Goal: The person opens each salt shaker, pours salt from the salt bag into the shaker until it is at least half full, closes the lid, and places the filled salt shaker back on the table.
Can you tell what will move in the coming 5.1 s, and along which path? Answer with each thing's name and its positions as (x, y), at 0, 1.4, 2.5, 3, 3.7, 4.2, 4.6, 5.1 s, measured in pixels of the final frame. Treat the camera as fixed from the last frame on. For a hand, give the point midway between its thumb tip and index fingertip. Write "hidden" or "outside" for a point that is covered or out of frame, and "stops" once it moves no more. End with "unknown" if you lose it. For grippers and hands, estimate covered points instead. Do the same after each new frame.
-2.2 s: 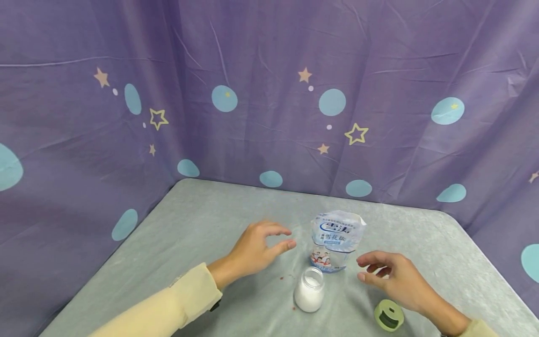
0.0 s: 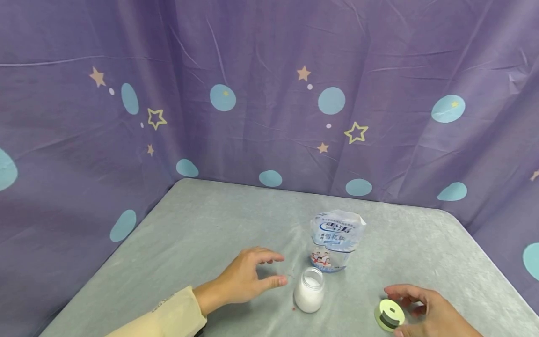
light green shaker lid: (389, 315) (379, 302) (358, 289) (349, 284) (336, 276) (329, 273) (324, 271) (318, 271)
left hand: (280, 269) (287, 280) (303, 290) (307, 292) stops
right hand: (384, 309) (372, 304) (350, 290) (342, 284) (327, 278) (320, 275) (314, 273) (308, 272)

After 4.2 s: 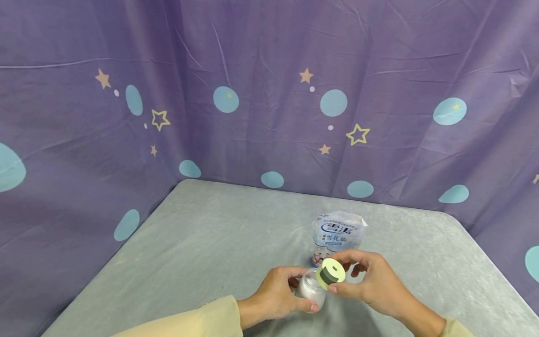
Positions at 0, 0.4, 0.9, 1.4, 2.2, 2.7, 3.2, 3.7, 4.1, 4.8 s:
light green shaker lid: (330, 273) (326, 272) (320, 272) (318, 274) (319, 276) (329, 279) (332, 279) stops
right hand: (322, 276) (316, 273) (310, 273) (307, 275) (308, 279) (319, 282) (323, 284) stops

